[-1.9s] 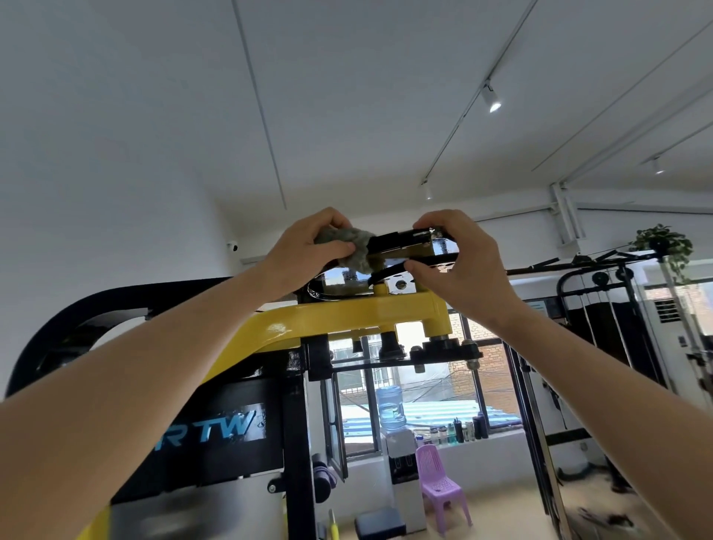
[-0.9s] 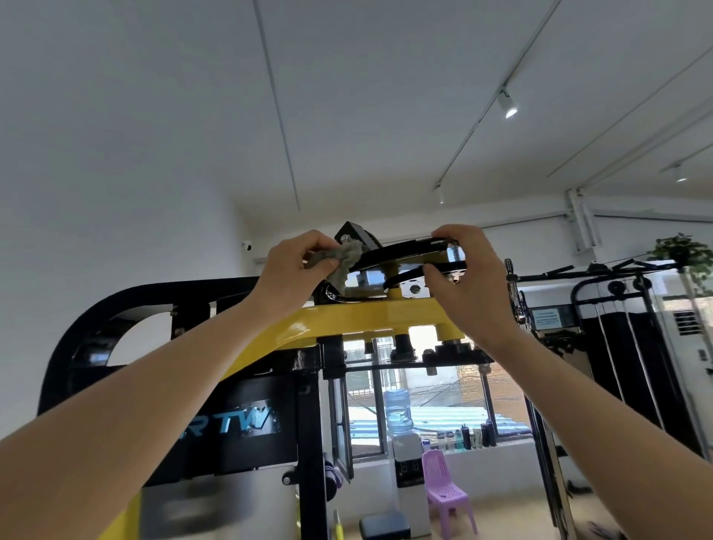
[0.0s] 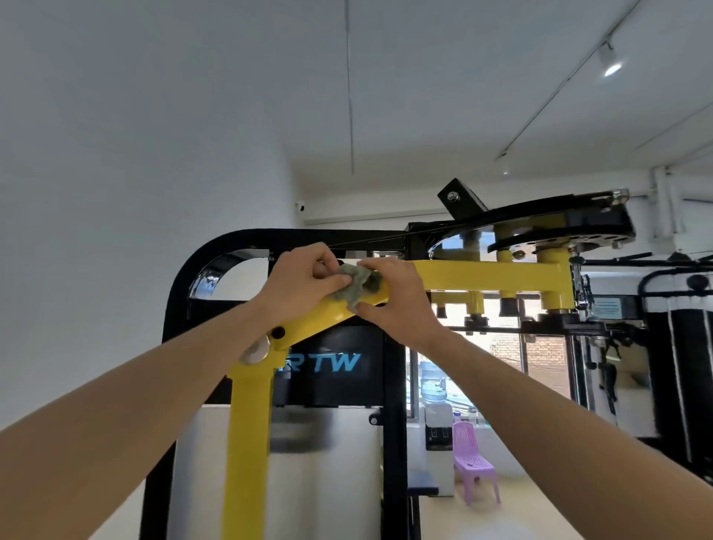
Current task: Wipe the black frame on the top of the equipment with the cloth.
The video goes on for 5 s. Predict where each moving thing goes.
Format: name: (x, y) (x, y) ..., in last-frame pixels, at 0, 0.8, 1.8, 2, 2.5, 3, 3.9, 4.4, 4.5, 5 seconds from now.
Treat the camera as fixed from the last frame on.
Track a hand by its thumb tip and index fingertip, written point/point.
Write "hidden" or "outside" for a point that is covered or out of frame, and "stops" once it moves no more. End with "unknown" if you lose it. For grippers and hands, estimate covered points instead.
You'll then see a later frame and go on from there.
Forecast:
gray-green cloth: (356, 283) (398, 282) (234, 322) (221, 339) (242, 315) (256, 299) (276, 238) (297, 245) (299, 246) (267, 247)
left hand: (348, 280)/(338, 275) (391, 277)/(398, 272) (231, 325)/(229, 321) (221, 343)/(223, 335) (225, 309)/(227, 296) (242, 278)/(246, 274) (256, 230)/(260, 217) (281, 233)/(281, 226) (283, 237)/(288, 226) (248, 242)/(251, 231)
right hand: (350, 306)/(357, 270) (411, 291)/(406, 278) (254, 306)/(251, 317) (234, 319)/(231, 322) (248, 281)/(255, 287) (261, 256)/(263, 261) (290, 231)/(292, 219) (301, 243)/(303, 230) (301, 246)/(301, 231) (269, 244)/(269, 229)

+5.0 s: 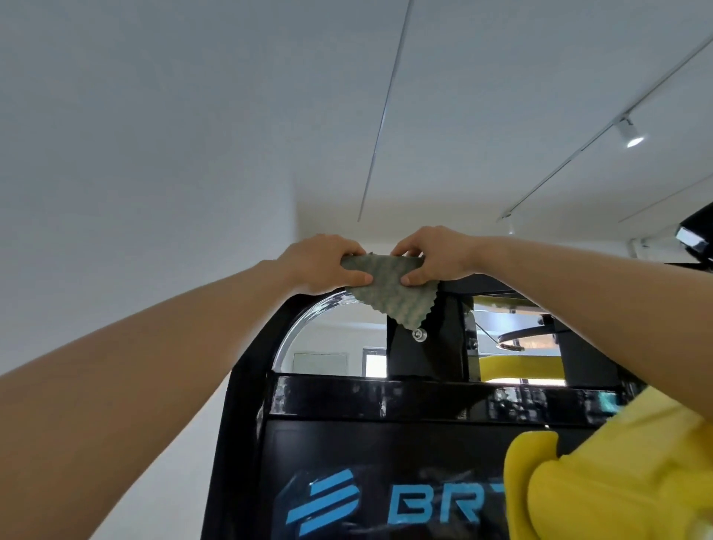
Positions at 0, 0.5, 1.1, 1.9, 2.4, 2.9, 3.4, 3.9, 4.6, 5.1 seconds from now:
gray-green cloth: (393, 286) (340, 294) (272, 351) (271, 393) (367, 401) (349, 418) (251, 413) (245, 439) (223, 534) outside
left hand: (372, 277)/(366, 261) (311, 293)/(301, 289) (252, 370)/(244, 366) (271, 393)/(257, 337) (344, 396)/(356, 358) (323, 412)/(330, 371) (226, 428)/(221, 391) (237, 474)/(222, 418) outside/(210, 489) outside
right hand: (401, 282)/(391, 261) (353, 284)/(337, 258) (276, 332)/(251, 304) (290, 385)/(292, 355) (408, 397)/(412, 375) (375, 411)/(363, 369) (265, 408)/(265, 360) (265, 463)/(260, 403) outside/(232, 488) outside

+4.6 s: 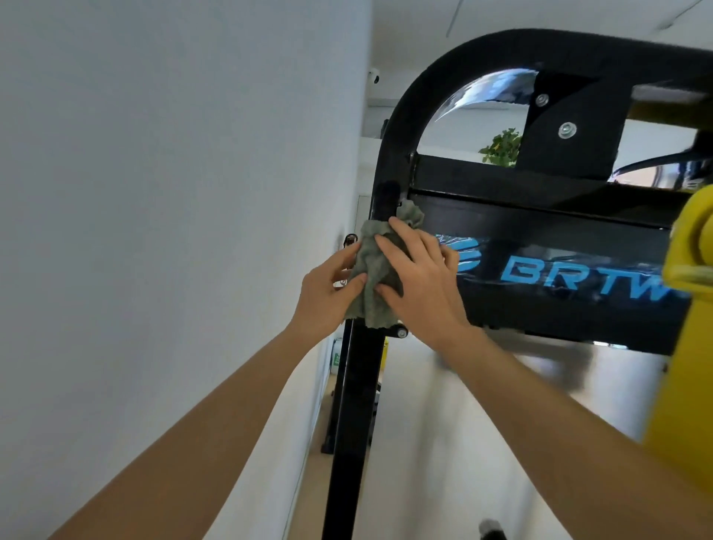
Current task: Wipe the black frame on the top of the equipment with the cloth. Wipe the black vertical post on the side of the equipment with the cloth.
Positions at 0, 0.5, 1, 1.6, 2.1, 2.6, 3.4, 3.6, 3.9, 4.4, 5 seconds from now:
gray-green cloth: (377, 267) (363, 350) (354, 404) (347, 484) (335, 538) outside outside outside outside outside outside
left hand: (365, 273)/(362, 240) (357, 351)/(351, 323) (343, 395)/(342, 374) (331, 473)/(332, 455) outside/(324, 528) outside outside outside outside outside outside
right hand: (377, 282)/(382, 240) (372, 353)/(379, 330) (370, 401)/(377, 374) (346, 508)/(360, 472) outside/(347, 528) outside outside outside outside outside outside

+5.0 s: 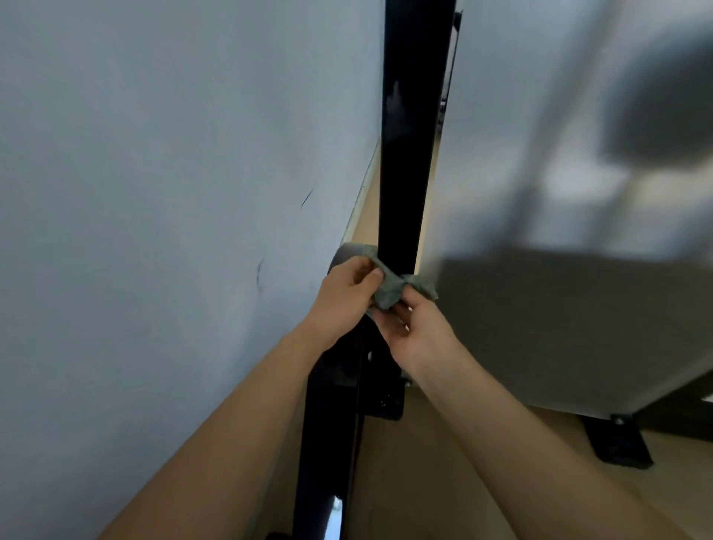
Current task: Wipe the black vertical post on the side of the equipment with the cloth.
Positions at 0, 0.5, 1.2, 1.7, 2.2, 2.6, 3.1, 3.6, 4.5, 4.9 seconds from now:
gray-green cloth: (391, 285) (389, 331) (338, 390) (336, 359) (337, 322) (339, 333) (341, 371) (334, 418) (326, 535) outside
left hand: (379, 271)/(389, 276) (386, 327)/(382, 328) (317, 363)/(302, 355) (310, 326)/(301, 332) (325, 301)/(327, 275) (334, 312)/(333, 284) (329, 379)/(320, 332) (319, 422)/(314, 384) (314, 505)/(302, 518) outside
right hand: (393, 287)/(385, 286) (398, 321)/(393, 320) (359, 368)/(366, 351) (353, 375)/(347, 326) (332, 331)/(346, 280) (343, 347)/(355, 299) (356, 393)/(363, 334) (355, 418)/(355, 384) (340, 494)/(352, 497) outside/(342, 534)

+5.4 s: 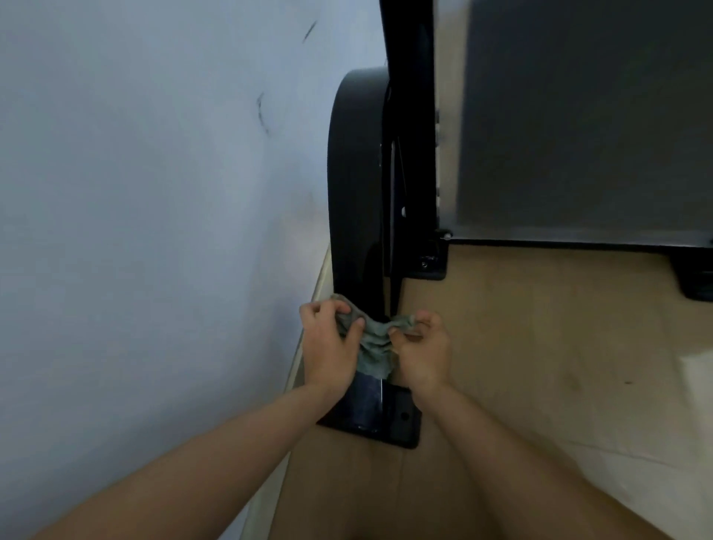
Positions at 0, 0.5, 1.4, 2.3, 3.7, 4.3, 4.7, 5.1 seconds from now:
gray-green cloth: (373, 343) (366, 258) (350, 190) (335, 193) (344, 326) (359, 219) (404, 193) (411, 195)
left hand: (358, 320)/(348, 311) (347, 235)/(336, 219) (339, 183)/(333, 163) (332, 189)/(334, 181) (344, 313)/(342, 311) (368, 196)/(368, 180) (382, 211)/(377, 223) (392, 175)/(379, 179)
right hand: (391, 330)/(404, 320) (395, 247)/(398, 241) (373, 168)/(354, 154) (374, 216)/(351, 159) (374, 226)/(357, 176) (368, 181)/(357, 163) (440, 116)/(442, 127) (432, 159)/(423, 170)

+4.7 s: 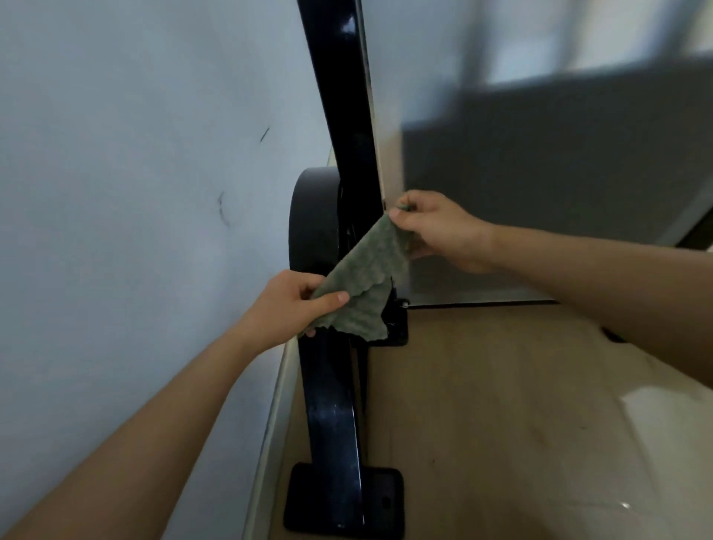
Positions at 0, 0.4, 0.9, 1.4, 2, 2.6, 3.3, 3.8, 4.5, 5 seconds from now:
gray-green cloth: (364, 278) (371, 279) (392, 282) (367, 304) (364, 259) (370, 349) (376, 376) (359, 266) (365, 388) (366, 462)
left hand: (346, 296)/(342, 307) (351, 263)/(341, 267) (324, 275)/(330, 254) (335, 306)/(323, 253) (335, 305)/(324, 254) (338, 348)/(320, 278) (337, 351)/(322, 279) (336, 353)/(323, 280) (331, 349)/(318, 282) (342, 354)/(316, 283)
right hand: (388, 212)/(392, 222) (385, 246)/(379, 255) (395, 280)/(389, 272) (363, 286)/(350, 286) (369, 219)/(341, 242) (365, 310)/(345, 336) (369, 356)/(356, 358) (364, 270)/(351, 239) (370, 408)/(358, 365) (364, 465)/(364, 437)

